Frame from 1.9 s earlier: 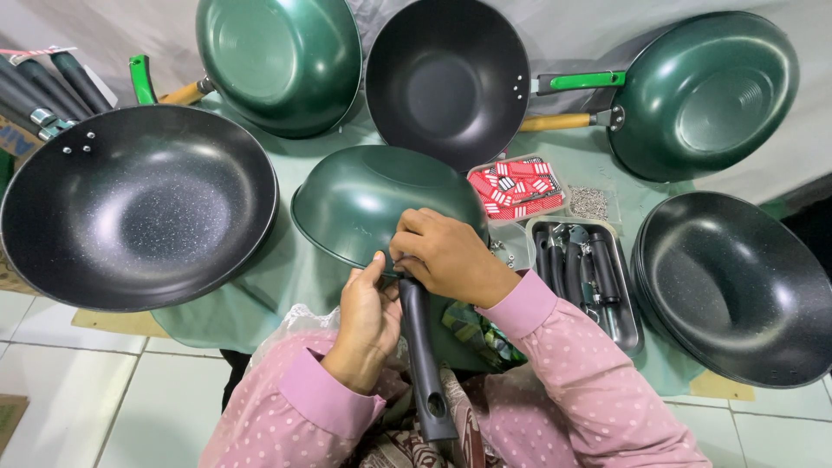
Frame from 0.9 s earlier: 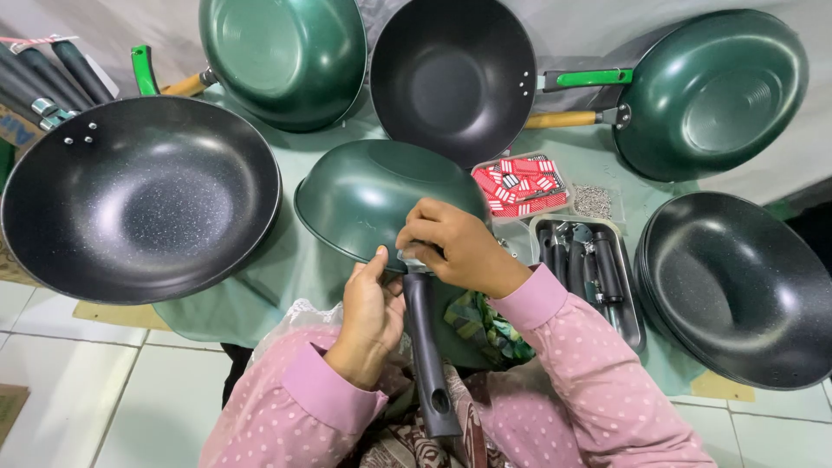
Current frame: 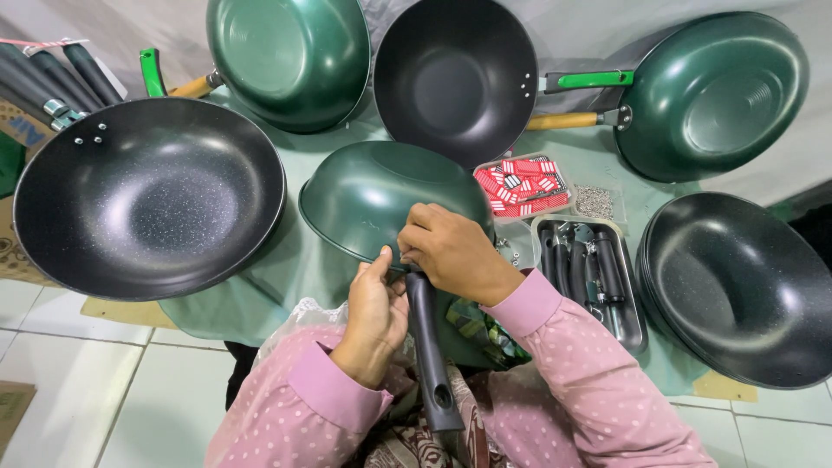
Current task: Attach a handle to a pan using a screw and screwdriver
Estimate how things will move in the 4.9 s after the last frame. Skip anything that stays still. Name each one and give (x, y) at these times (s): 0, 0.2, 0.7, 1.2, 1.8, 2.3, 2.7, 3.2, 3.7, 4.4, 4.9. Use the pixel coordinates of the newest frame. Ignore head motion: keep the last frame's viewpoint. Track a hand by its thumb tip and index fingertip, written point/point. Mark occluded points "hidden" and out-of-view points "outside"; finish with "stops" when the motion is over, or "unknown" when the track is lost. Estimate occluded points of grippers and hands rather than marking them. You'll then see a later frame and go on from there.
left hand: (386, 251)/(387, 265) (386, 254)/(385, 264) (390, 249)/(381, 255) (391, 250)/(382, 253) (394, 249)/(386, 254) (394, 250)/(387, 260) (392, 249)/(387, 259) (388, 249)/(380, 251) (387, 250)/(388, 251) (388, 247)/(394, 249) (387, 247)/(401, 246)
right hand: (399, 252)/(413, 251) (401, 253)/(415, 251) (427, 249)/(429, 244) (428, 252)/(435, 250) (439, 246)/(441, 243) (442, 262)/(447, 256) (438, 261)/(447, 257) (451, 237)/(454, 239) (439, 255)/(447, 252) stops

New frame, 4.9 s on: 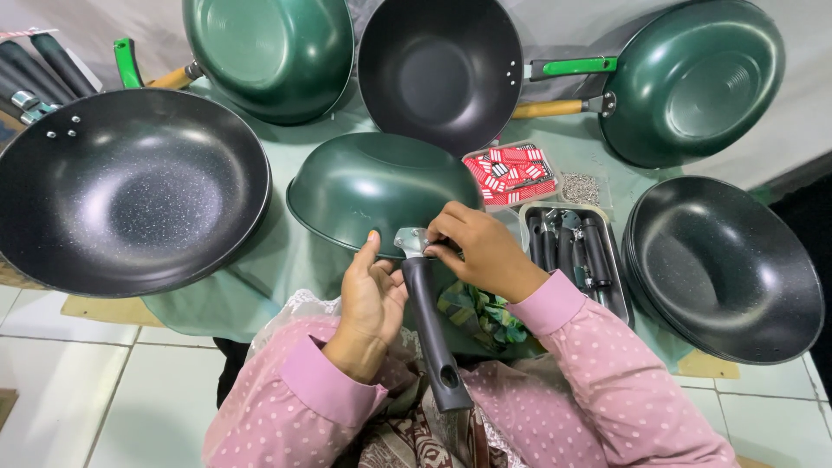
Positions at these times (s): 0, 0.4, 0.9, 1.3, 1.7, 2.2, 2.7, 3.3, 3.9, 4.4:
right hand: (429, 249)/(433, 241) (427, 249)/(435, 243) (430, 239)/(437, 238) (420, 235)/(418, 233) stops

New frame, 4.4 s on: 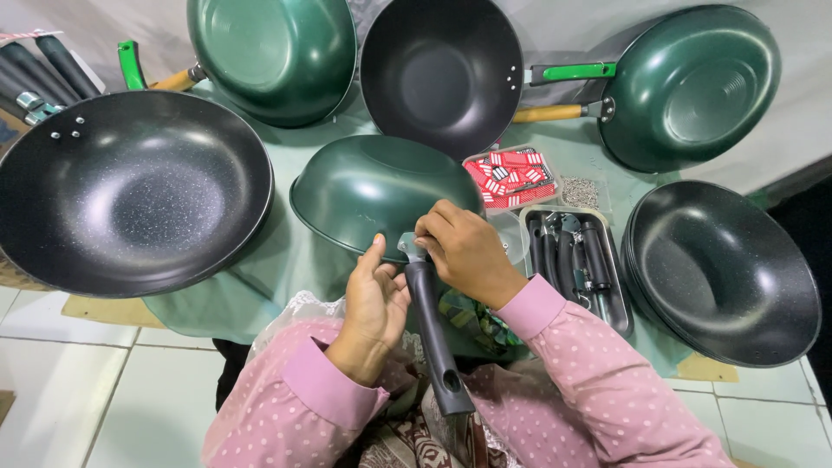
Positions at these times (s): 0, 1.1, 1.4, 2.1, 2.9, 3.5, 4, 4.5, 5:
right hand: (417, 236)/(422, 235) (435, 250)/(443, 244) (430, 250)/(441, 245) (427, 243)/(443, 250) (428, 245)/(437, 243) (423, 239)/(421, 230) (417, 234)/(421, 232) stops

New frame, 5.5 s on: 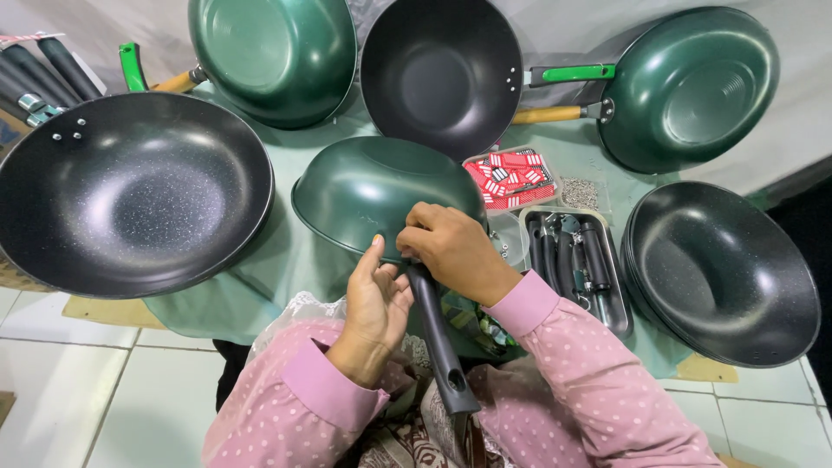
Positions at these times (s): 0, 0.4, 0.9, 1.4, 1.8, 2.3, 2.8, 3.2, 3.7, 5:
left hand: (378, 239)/(413, 248) (378, 239)/(416, 252) (380, 242)/(392, 241) (379, 242)/(399, 241) (378, 239)/(413, 247) (379, 238)/(408, 238) (379, 237)/(409, 242) (379, 239)/(414, 249) (380, 237)/(412, 240) (379, 239)/(396, 237)
right hand: (401, 242)/(412, 246) (398, 251)/(415, 247) (420, 243)/(422, 233) (418, 241)/(429, 237) (417, 236)/(433, 236) (427, 221)/(429, 226) (421, 237)/(429, 236) (418, 237)/(429, 237) (425, 228)/(430, 229) (425, 231)/(432, 230)

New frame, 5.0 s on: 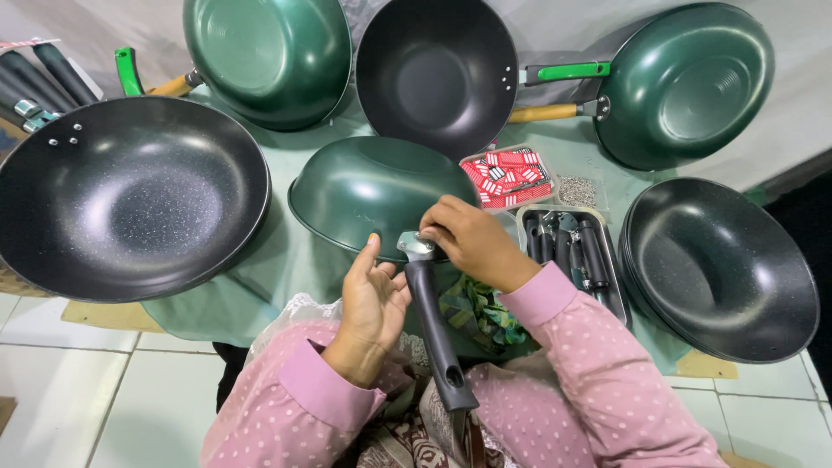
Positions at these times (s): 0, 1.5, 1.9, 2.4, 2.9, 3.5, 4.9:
green wok with dark plastic handle: (383, 198) (387, 196) (375, 170) (383, 139) (378, 202) (382, 213) (371, 226)
left hand: (375, 240)/(393, 237) (382, 248)/(385, 251) (393, 210)/(399, 220) (429, 158)/(445, 152) (463, 229)/(464, 218) (454, 272)/(453, 262) (539, 327)/(542, 307)
right hand: (421, 232)/(428, 230) (462, 260)/(438, 178) (453, 191)/(447, 159) (462, 175)/(464, 137) (454, 220)/(451, 213) (451, 232)/(459, 226) (588, 255)/(580, 254)

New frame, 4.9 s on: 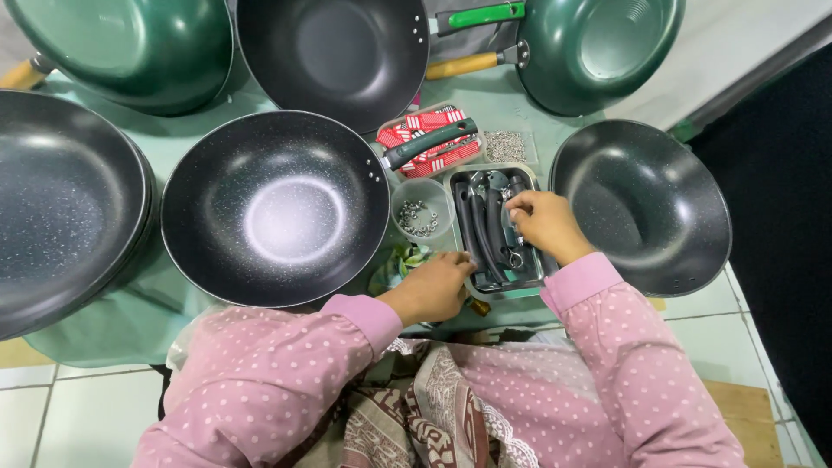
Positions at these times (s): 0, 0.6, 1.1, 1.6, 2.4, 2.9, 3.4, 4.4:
yellow-handled screwdriver: (473, 302) (473, 302) (466, 304) (459, 307) (395, 166) (312, 166) (314, 184) (317, 187)
left hand: (469, 290)/(473, 269) (440, 308)/(434, 305) (435, 320)/(424, 308) (430, 333)/(425, 307) (391, 212)/(395, 197) (311, 187)/(295, 191) (309, 203)/(292, 197) (312, 206)/(295, 199)
right hand: (515, 210)/(508, 209) (462, 255)/(457, 259) (434, 269)/(433, 266) (431, 282)/(439, 276) (410, 128)/(400, 151) (403, 174)/(385, 148) (412, 188)/(389, 172) (409, 189)/(388, 171)

